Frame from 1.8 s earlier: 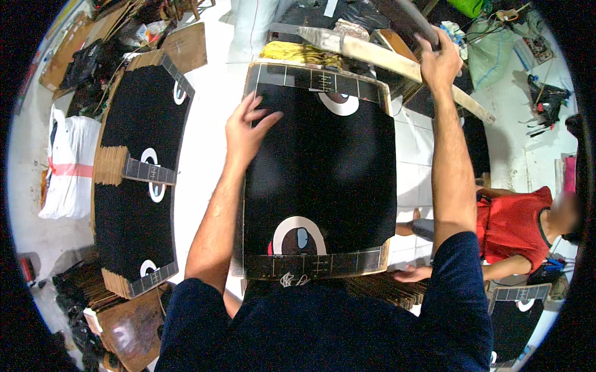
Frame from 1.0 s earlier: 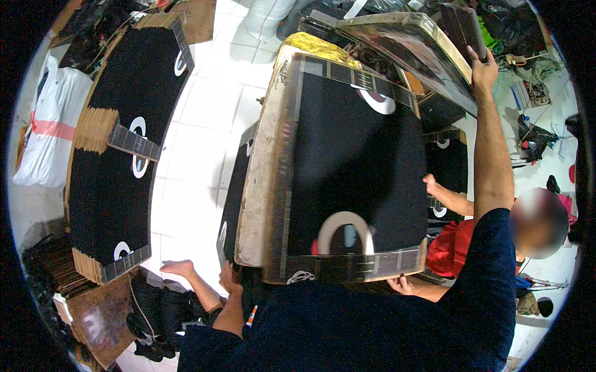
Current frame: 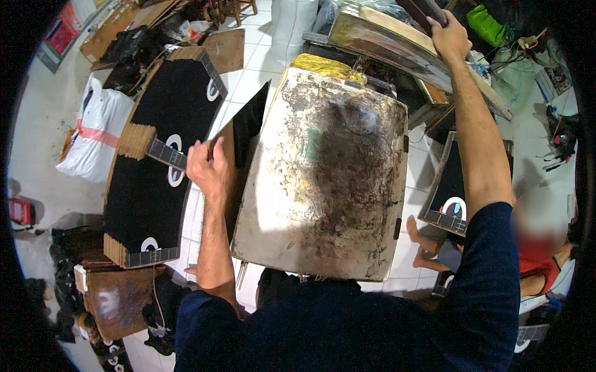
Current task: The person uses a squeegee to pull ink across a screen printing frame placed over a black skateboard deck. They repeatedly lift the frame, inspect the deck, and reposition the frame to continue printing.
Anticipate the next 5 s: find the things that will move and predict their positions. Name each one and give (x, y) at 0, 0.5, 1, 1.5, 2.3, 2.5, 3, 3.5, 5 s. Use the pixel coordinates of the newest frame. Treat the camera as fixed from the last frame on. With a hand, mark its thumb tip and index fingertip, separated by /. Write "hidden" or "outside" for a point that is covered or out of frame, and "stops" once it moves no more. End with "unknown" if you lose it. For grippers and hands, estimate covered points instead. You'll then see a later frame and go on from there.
dark-handled squeegee: (428, 13) (423, 8) (420, 10) hidden hidden hidden hidden hidden (363, 119)
hinged screen printing frame: (410, 54) (412, 55) (413, 57) (411, 51) (421, 62) (424, 61) (425, 60) (437, 85) (369, 134)
black fabric board with eye prints: (237, 153) (312, 187) (290, 177) (288, 172) (324, 192) (326, 189) (327, 184) stops
left hand: (218, 143)/(212, 147) (376, 263)/(376, 259) (303, 237)/(292, 222) (196, 237)/(205, 248) (229, 236)/(228, 246) (242, 242)/(227, 240) (243, 235)/(224, 229) (243, 233)/(219, 220) (315, 186)/(294, 155)
right hand: (431, 18)/(438, 10) (423, 12)/(430, 5) (425, 18)/(432, 8) (434, 19)/(441, 12) (432, 24)/(441, 17) (431, 21)/(439, 15) (431, 12)/(441, 9) (431, 7)/outside (364, 123)/(366, 114)

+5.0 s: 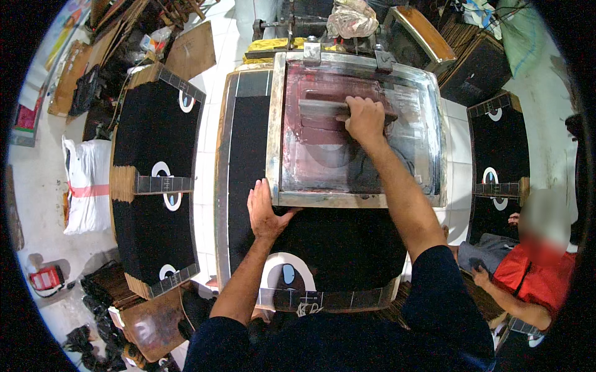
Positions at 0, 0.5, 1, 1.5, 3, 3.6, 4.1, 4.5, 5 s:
dark-handled squeegee: (346, 111) (337, 84) (342, 123) (347, 84) (343, 73) (345, 132) (350, 108) (350, 97) (347, 130)
right hand: (349, 115)/(349, 102) (332, 89)/(336, 76) (343, 125)/(340, 118) (346, 87)/(346, 77) (345, 79)/(345, 67) (351, 139)/(349, 126) (349, 114)/(350, 98) (346, 104)/(346, 84) (353, 132)/(349, 121)

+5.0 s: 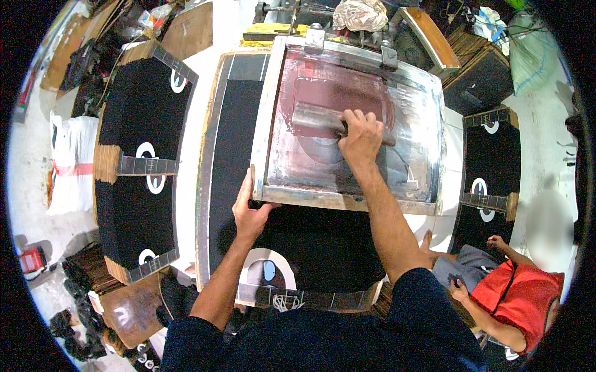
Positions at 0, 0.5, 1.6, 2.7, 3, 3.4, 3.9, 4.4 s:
dark-handled squeegee: (343, 126) (371, 154) outside outside outside outside outside outside
hinged screen printing frame: (352, 126) (354, 132) (380, 16) (401, 27) (413, 36) (412, 42) (416, 34) (420, 29)
black fabric board with eye prints: hidden hidden (236, 221) (185, 210) (153, 263) (228, 286) (245, 210) (258, 185)
left hand: (276, 202)/(249, 170) (279, 185)/(228, 140) (237, 274)/(236, 271) (163, 213)/(162, 212) (115, 260)/(112, 255) (309, 340)/(319, 337) (289, 283)/(272, 264) (170, 257)/(183, 265)
right hand: (349, 129)/(346, 117) (388, 164)/(391, 145) outside outside outside outside outside unknown

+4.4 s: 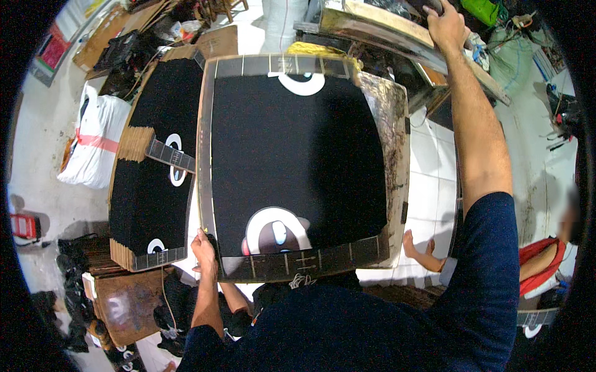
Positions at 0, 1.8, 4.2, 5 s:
hinged screen printing frame: (410, 45) (429, 54) (391, 17) (390, 14)
black fabric board with eye prints: (293, 163) (327, 177) (328, 162) (332, 160)
left hand: (199, 226)/(209, 238) (246, 229)/(231, 226) (363, 104)/(346, 78) (398, 147)/(402, 130)
right hand: (431, 9)/(438, 1) outside outside outside

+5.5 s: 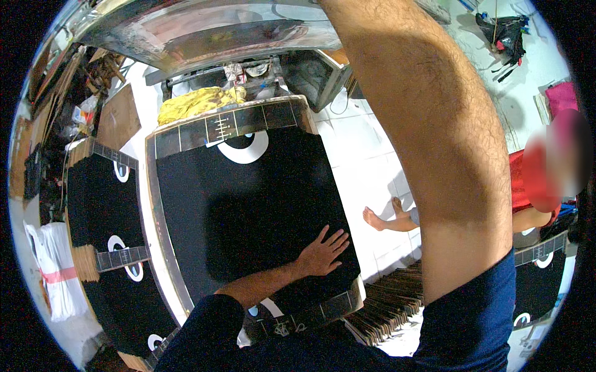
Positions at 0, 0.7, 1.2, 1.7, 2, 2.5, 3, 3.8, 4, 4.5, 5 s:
dark-handled squeegee: hidden (287, 135) (255, 149) (245, 117) (258, 156) (252, 136) (259, 167) (258, 140) (247, 109) (261, 168) (244, 85)
hinged screen printing frame: (219, 30) (264, 148) (268, 159) (265, 159) (266, 160) (264, 163) (264, 163) (263, 163) (263, 162) (266, 161) (243, 140)
black fabric board with eye prints: (251, 216) (245, 245) stops
left hand: (340, 264)/(347, 244) (150, 230)/(171, 201) (241, 245)/(199, 231) (244, 247)/(200, 232) (244, 248)/(202, 232) (244, 247)/(201, 232) (242, 244)/(200, 229) (235, 245)/(195, 228) (235, 246)/(196, 229) (235, 243)/(197, 226) (174, 199)/(129, 173)
right hand: outside (278, 141)/(269, 126) (263, 155)/(254, 145) (250, 123)/(244, 110) (264, 160)/(256, 146) (256, 144)/(250, 130) (266, 174)/(258, 162) (257, 147)/(252, 131) (247, 120)/(245, 102) (268, 172)/(258, 163) (280, 99)/(269, 77)

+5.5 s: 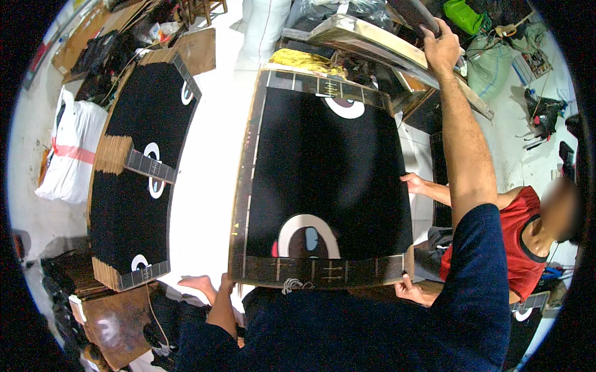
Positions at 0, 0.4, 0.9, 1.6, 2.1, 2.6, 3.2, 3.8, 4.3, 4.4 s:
dark-handled squeegee: (419, 19) (418, 14) (422, 18) (413, 13) (411, 3) (411, 9) hidden hidden hidden hidden
hinged screen printing frame: (400, 58) (382, 54) (381, 53) (395, 58) (397, 51) (398, 54) (398, 56) (407, 58) (412, 58) (412, 57)
black fabric board with eye prints: hidden (241, 247) (238, 228) (215, 183) (283, 189) (288, 173) (291, 169) (316, 189) (316, 186) (317, 183)
left hand: (235, 268)/(236, 273) (244, 282)/(241, 280) (223, 277)/(224, 277) (189, 165)/(184, 164) (350, 273)/(356, 252) (350, 258)/(351, 232) (195, 229)/(204, 245) (225, 234)/(230, 246) (240, 242)/(222, 242) (240, 240)/(222, 240)
right hand: (424, 28)/(430, 18) (427, 26)/(435, 19) (428, 27)/(438, 21) (421, 27)/(428, 20) (414, 11)/(420, 3) (414, 15)/(421, 6) (426, 21)/(432, 15) (427, 17)/(434, 11) (426, 9)/(433, 0) (425, 7)/outside

